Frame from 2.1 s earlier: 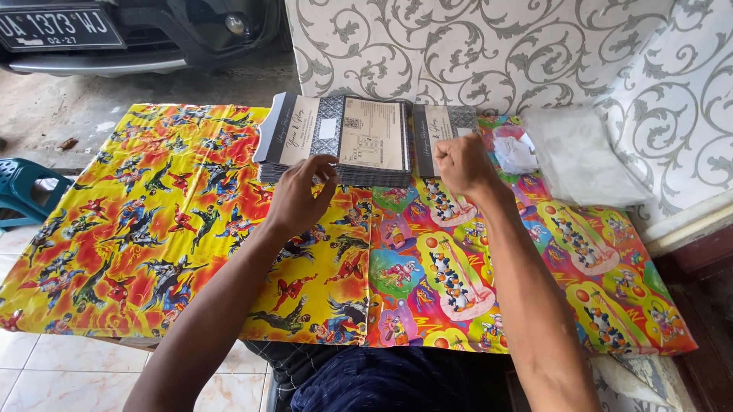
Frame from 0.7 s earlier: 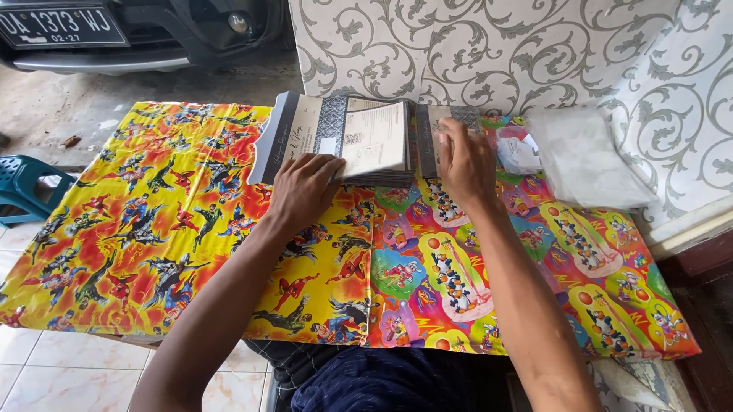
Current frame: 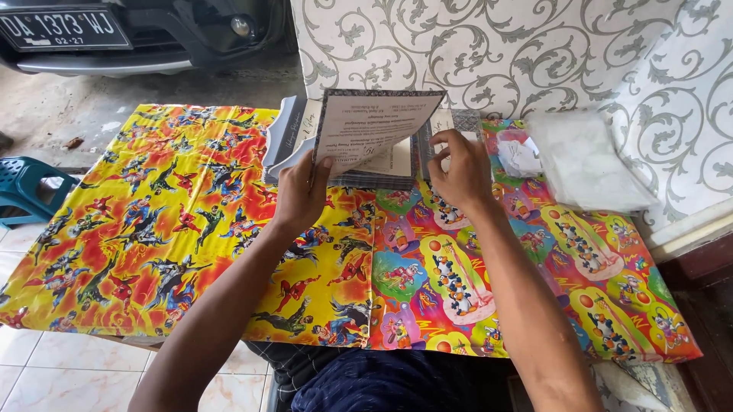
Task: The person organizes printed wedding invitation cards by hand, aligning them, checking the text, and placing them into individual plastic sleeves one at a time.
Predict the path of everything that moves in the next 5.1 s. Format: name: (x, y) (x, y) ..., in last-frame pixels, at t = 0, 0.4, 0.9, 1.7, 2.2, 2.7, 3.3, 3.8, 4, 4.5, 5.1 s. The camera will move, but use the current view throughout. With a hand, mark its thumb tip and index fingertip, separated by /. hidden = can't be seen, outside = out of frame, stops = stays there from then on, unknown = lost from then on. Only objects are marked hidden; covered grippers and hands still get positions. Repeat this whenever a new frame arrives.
cream and gray wedding invitation card: (355, 135) (362, 151) (370, 123) (350, 159) (359, 161) (369, 165) (380, 171) (379, 174) (381, 172) (384, 176) (378, 174)
left hand: (330, 160)/(333, 162) (344, 176)/(353, 167) (331, 170)/(347, 156) (317, 152)/(311, 128) (327, 158)/(324, 137) (335, 165)/(331, 139) (344, 175)/(343, 155) (342, 180)/(347, 168) (340, 179)/(345, 170) (326, 181)/(324, 156) (324, 181)/(323, 164)
right hand: (440, 158)/(431, 146) (469, 120)/(446, 123) (457, 124)/(464, 103) (326, 251)/(328, 231) (434, 133)/(436, 115) (424, 171)/(430, 147) (431, 176)/(427, 163) (430, 180)/(425, 168) (432, 178)/(427, 166) (439, 174)/(434, 163) (441, 185)/(427, 173)

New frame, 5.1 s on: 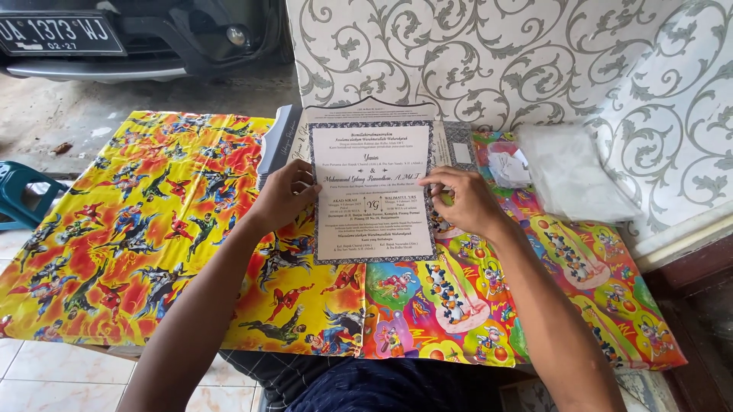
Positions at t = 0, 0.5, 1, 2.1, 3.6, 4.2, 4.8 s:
left hand: (319, 190)/(318, 173) (316, 196)/(323, 175) (314, 211)/(323, 172) (333, 203)/(330, 193) (337, 217)/(330, 188) stops
right hand: (434, 195)/(421, 183) (435, 199)/(425, 186) (435, 198)/(423, 190) (428, 195)/(440, 167) (342, 235)/(377, 235) (326, 240)/(375, 232) (325, 240)/(376, 233)

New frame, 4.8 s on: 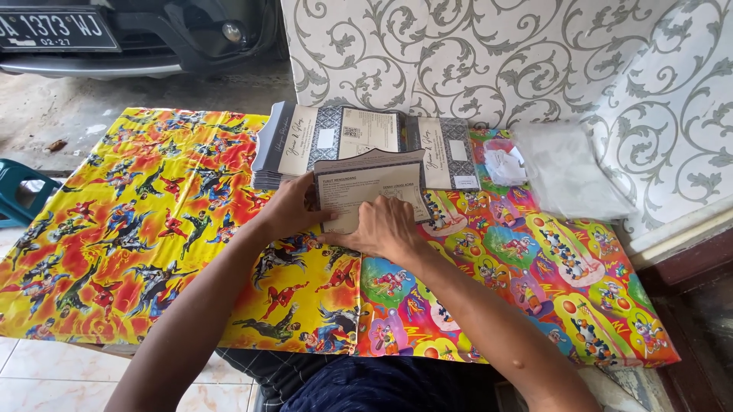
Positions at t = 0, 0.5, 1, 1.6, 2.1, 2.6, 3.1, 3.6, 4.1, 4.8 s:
left hand: (332, 217)/(327, 187) (334, 214)/(327, 187) (335, 212)/(327, 187) (333, 212)/(325, 179) (334, 214)/(326, 180) (334, 214)/(325, 185) (334, 214)/(324, 184) (335, 217)/(318, 142) (337, 217)/(341, 184) (334, 216)/(334, 173)
right hand: (320, 238)/(371, 231) (320, 239)/(370, 232) (319, 239)/(371, 230) (321, 235)/(371, 230) (332, 236)/(374, 237) (357, 229)/(396, 231) (413, 224)/(440, 226) (433, 221)/(459, 223) (432, 221)/(463, 225) (316, 237)/(358, 244)

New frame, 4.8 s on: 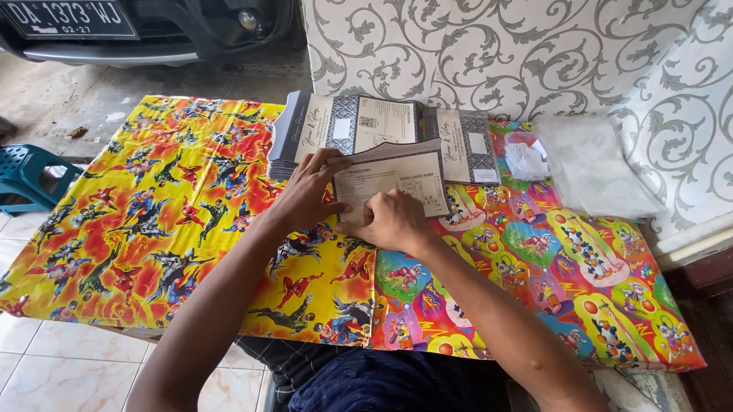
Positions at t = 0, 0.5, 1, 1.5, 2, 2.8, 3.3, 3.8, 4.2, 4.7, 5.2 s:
cream and gray wedding invitation card: (389, 185) (389, 185) (390, 185) (389, 186) (389, 183) (389, 184) (389, 184) (390, 185) (395, 212) (402, 226) (402, 228)
left hand: (351, 207)/(352, 163) (350, 207)/(352, 163) (350, 207)/(352, 164) (349, 207)/(351, 164) (350, 210)/(352, 161) (351, 208)/(355, 164) (348, 207)/(354, 165) (345, 207)/(354, 164) (348, 225)/(362, 171) (354, 206)/(356, 190) (347, 202)/(346, 199)
right hand: (333, 228)/(374, 236) (337, 227)/(375, 236) (335, 228)/(375, 233) (346, 227)/(381, 230) (357, 225)/(393, 228) (382, 221)/(420, 222) (432, 218)/(460, 216) (458, 212)/(477, 208) (434, 164)/(438, 163) (408, 189)/(413, 197) (395, 201)/(399, 203)

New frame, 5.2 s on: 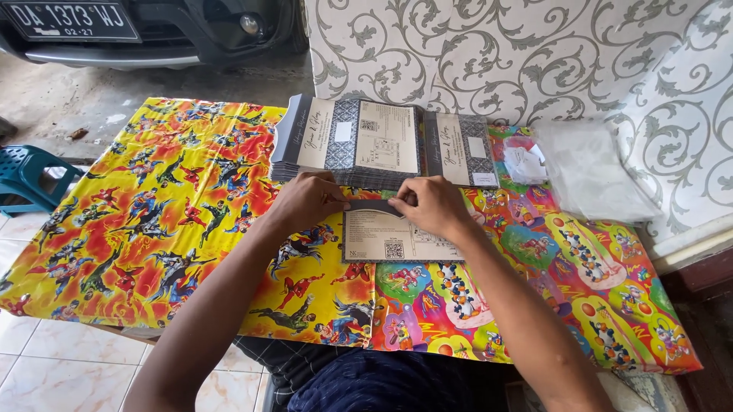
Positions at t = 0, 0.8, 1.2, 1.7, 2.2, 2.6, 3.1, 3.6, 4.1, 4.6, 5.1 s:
right hand: (396, 204)/(400, 205) (355, 198)/(374, 212) (353, 197)/(376, 211) (355, 195)/(383, 208) (369, 195)/(408, 203) (396, 198)/(428, 205) (438, 203)/(467, 191) (457, 201)/(490, 184) (429, 184)/(456, 185) (347, 196)/(371, 221) (349, 199)/(371, 219)

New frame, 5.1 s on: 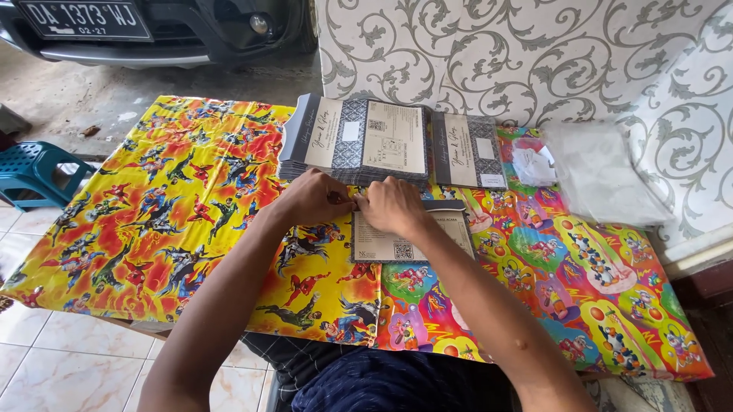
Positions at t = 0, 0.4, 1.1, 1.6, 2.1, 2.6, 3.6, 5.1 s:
right hand: (356, 198)/(377, 218) (358, 196)/(381, 218) (357, 196)/(379, 216) (359, 199)/(378, 216) (366, 198)/(383, 215) (378, 197)/(393, 214) (388, 199)/(401, 216) (394, 193)/(411, 213)

